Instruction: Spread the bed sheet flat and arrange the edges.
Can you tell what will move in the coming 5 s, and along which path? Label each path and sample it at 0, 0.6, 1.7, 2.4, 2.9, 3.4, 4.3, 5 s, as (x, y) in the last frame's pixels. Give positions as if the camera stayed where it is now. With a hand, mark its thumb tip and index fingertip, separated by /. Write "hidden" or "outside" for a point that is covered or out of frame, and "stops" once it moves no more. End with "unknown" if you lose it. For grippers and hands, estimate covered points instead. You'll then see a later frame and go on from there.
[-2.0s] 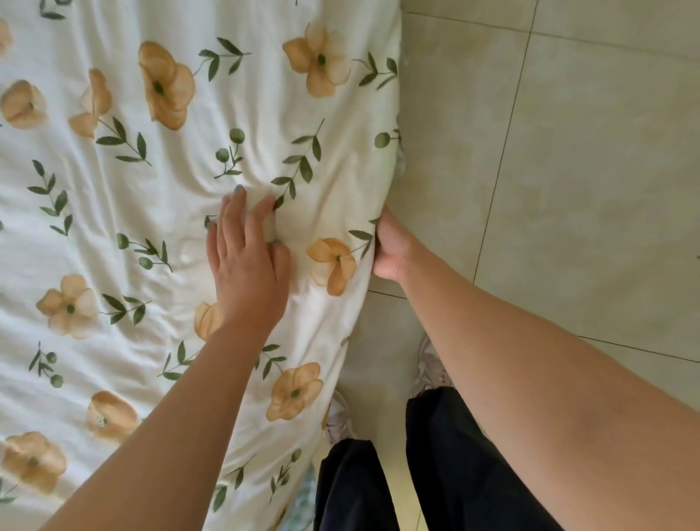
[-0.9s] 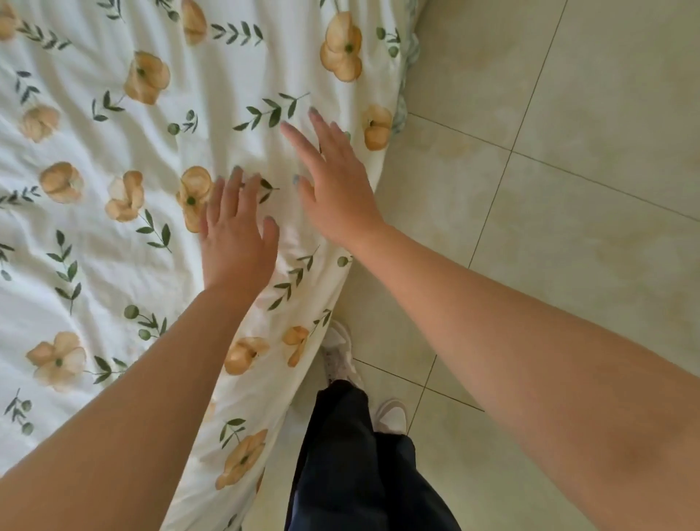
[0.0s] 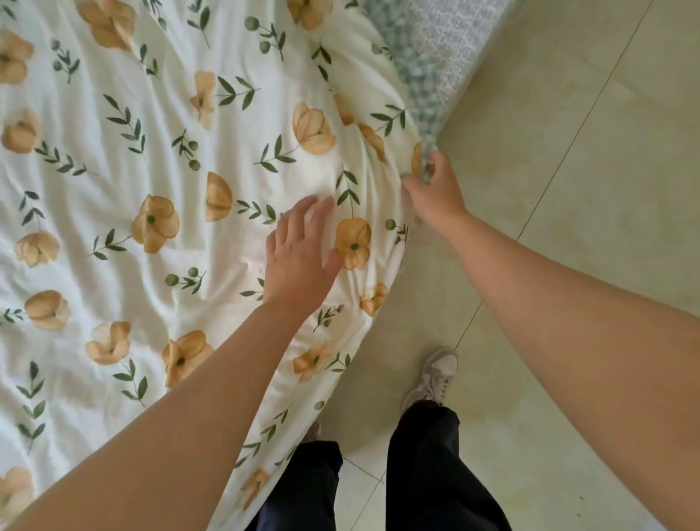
floral bed sheet with checked ruffle: (197, 219) (267, 222) (232, 87) (244, 81) (334, 32) outside (448, 23) outside
left hand: (334, 248)/(326, 199) (454, 225)/(418, 188) (420, 42)/(343, 40) (386, 44)/(369, 37) (505, 33)/(487, 22) (581, 19)/outside (552, 47)/(534, 41) outside
right hand: (403, 174)/(426, 152) (482, 203)/(487, 198) outside outside outside outside outside/(599, 10) outside

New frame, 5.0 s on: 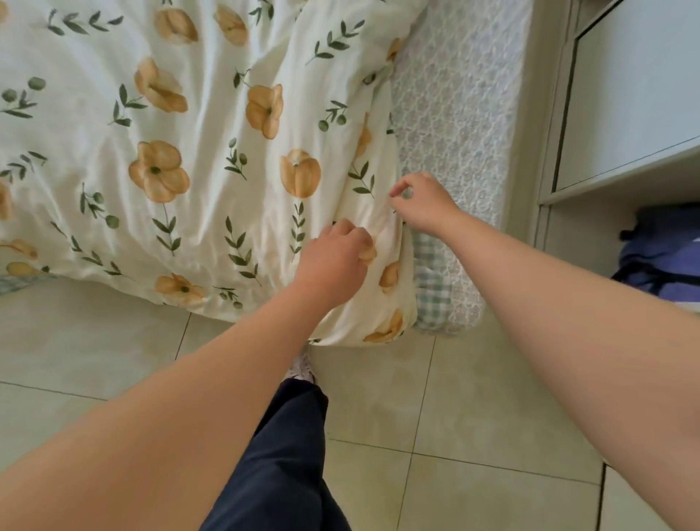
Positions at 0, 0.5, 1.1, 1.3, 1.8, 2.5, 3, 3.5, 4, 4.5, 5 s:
floral bed sheet with checked ruffle: (219, 153) (235, 125) (298, 116) (339, 119) (347, 142) (322, 219) (295, 223) (275, 217) (289, 194) (344, 136) (363, 134)
left hand: (359, 258)/(368, 237) (410, 211)/(346, 170) (390, 240)/(382, 204) (425, 253)/(417, 218) (378, 340)/(343, 348) (397, 371)/(368, 363) (332, 357)/(293, 373) (294, 341)/(269, 345) (320, 334)/(306, 325) (440, 249)/(430, 237) (473, 249)/(443, 228)
right hand: (394, 197)/(389, 196) (391, 112)/(383, 110) (427, 169)/(425, 162) (472, 170)/(468, 160) (413, 256)/(417, 240) (417, 291)/(409, 287) (420, 309)/(449, 298) (345, 256)/(344, 248) (342, 255)/(339, 246) (390, 210)/(387, 217) (461, 150)/(452, 161)

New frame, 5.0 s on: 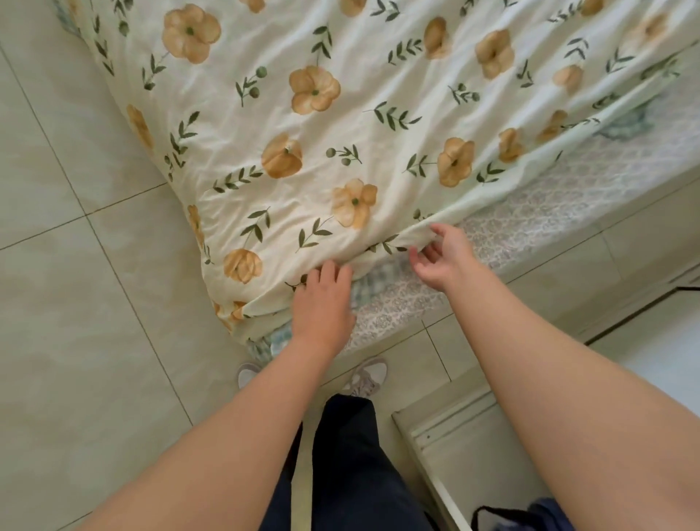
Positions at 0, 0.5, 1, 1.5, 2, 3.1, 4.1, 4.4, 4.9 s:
floral bed sheet with checked ruffle: (350, 131) (347, 143) (363, 144) (409, 117) (396, 114) (481, 109) (532, 49) (548, 37) (545, 40)
left hand: (353, 310)/(347, 269) (325, 304)/(326, 314) (401, 332)/(401, 330) (479, 268)/(484, 244) (456, 227)/(474, 199) (515, 246)/(534, 252) (597, 145)/(604, 130) (621, 145)/(627, 139) (628, 145)/(630, 132)
right hand: (425, 227)/(417, 233) (420, 251)/(422, 253) (451, 295)/(460, 293) (519, 224)/(508, 224) (551, 170)/(524, 164) (584, 202)/(607, 209) (655, 115)/(642, 116) (676, 116)/(660, 123) (698, 164)/(693, 164)

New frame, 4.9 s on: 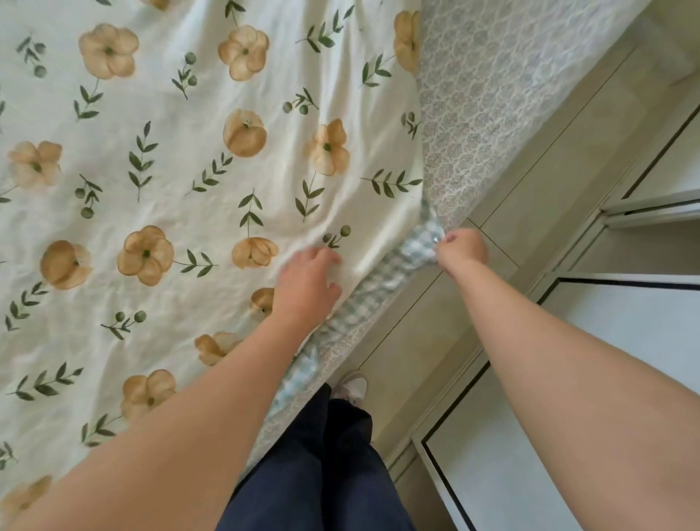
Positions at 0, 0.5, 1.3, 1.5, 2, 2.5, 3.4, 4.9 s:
floral bed sheet with checked ruffle: (197, 197) (186, 194) (207, 168) (205, 144) (214, 117) (186, 105) (284, 72) outside
left hand: (331, 283)/(336, 259) (273, 222)/(286, 212) (380, 222)/(383, 213) (394, 161)/(391, 136) (426, 134)/(388, 68) (312, 102)/(304, 63) (429, 157)/(434, 111) outside
right hand: (441, 245)/(437, 246) (340, 129)/(370, 154) (417, 119)/(406, 119) (417, 94)/(405, 92) (433, 86)/(415, 78) (377, 26)/(358, 8) (537, 78)/(547, 78) outside

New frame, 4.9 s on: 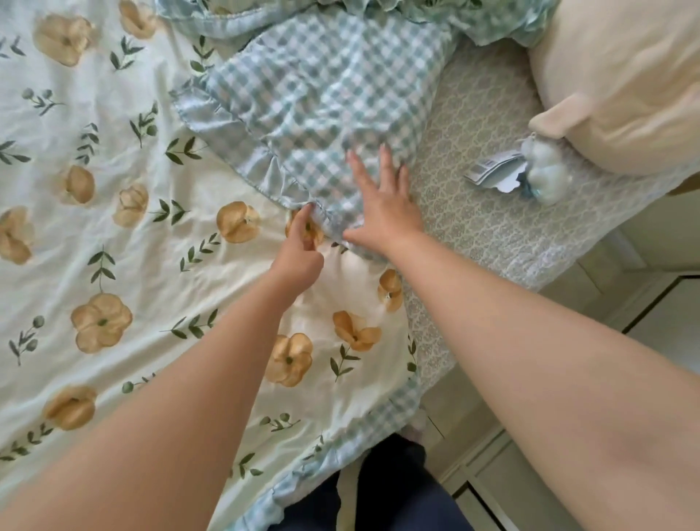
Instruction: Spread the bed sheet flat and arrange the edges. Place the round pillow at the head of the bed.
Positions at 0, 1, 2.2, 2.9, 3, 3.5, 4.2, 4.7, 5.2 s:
floral bed sheet with checked ruffle: (186, 252) (365, 202) (402, 178) (374, 154) (389, 143) (131, 321) stops
floral rectangular pillow: (416, 11) (416, 11) (416, 11) (416, 11) (416, 11) outside outside (297, 6) (283, 1)
left hand: (313, 260)/(311, 203) (567, 240)/(506, 204) (523, 138)/(517, 122) (522, 44)/(501, 34) (518, 23)/(486, 25) outside/(479, 0) outside (332, 124)/(321, 109) (576, 58)/(515, 39)
right hand: (345, 227)/(358, 148) (594, 156)/(587, 147) (689, 11)/outside outside/(589, 38) outside/(587, 2) outside outside (396, 94)/(396, 108) (627, 4)/outside

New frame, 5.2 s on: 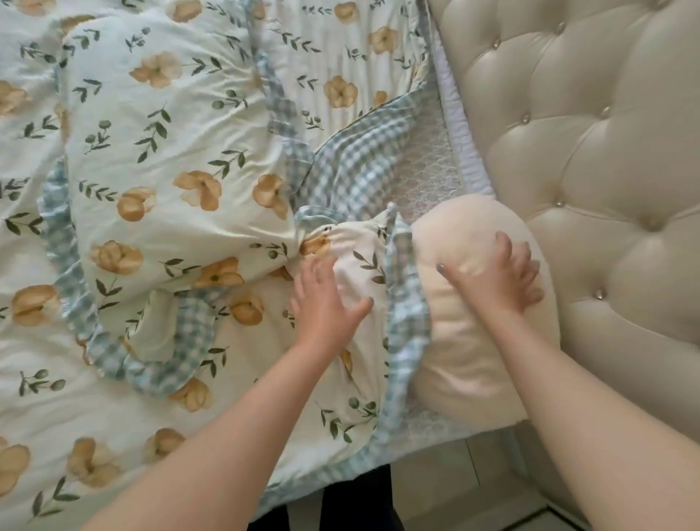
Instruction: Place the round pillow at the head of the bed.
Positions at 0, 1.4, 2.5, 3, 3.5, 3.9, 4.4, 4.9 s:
floral bed sheet with checked ruffle: (186, 405) (186, 405) (186, 405) (186, 405) (186, 405) outside outside (381, 285)
round peach pillow: (481, 310) (470, 308) (416, 277) (95, 387) (126, 378) (118, 376) (107, 394) (107, 394)
small white plush toy: hidden (402, 385) (382, 358) outside outside outside outside hidden
left hand: (370, 296)/(334, 257) (392, 393)/(397, 360) (387, 348)/(331, 311) outside outside (53, 382)/outside (327, 329)/(264, 288) (482, 354)/(479, 325)
right hand: (441, 266)/(502, 238) (432, 321)/(469, 264) (511, 256)/(495, 259) (59, 412)/(136, 360) (153, 413)/(201, 362) (248, 327)/(284, 278) (314, 268)/(315, 262) (561, 296)/(520, 287)

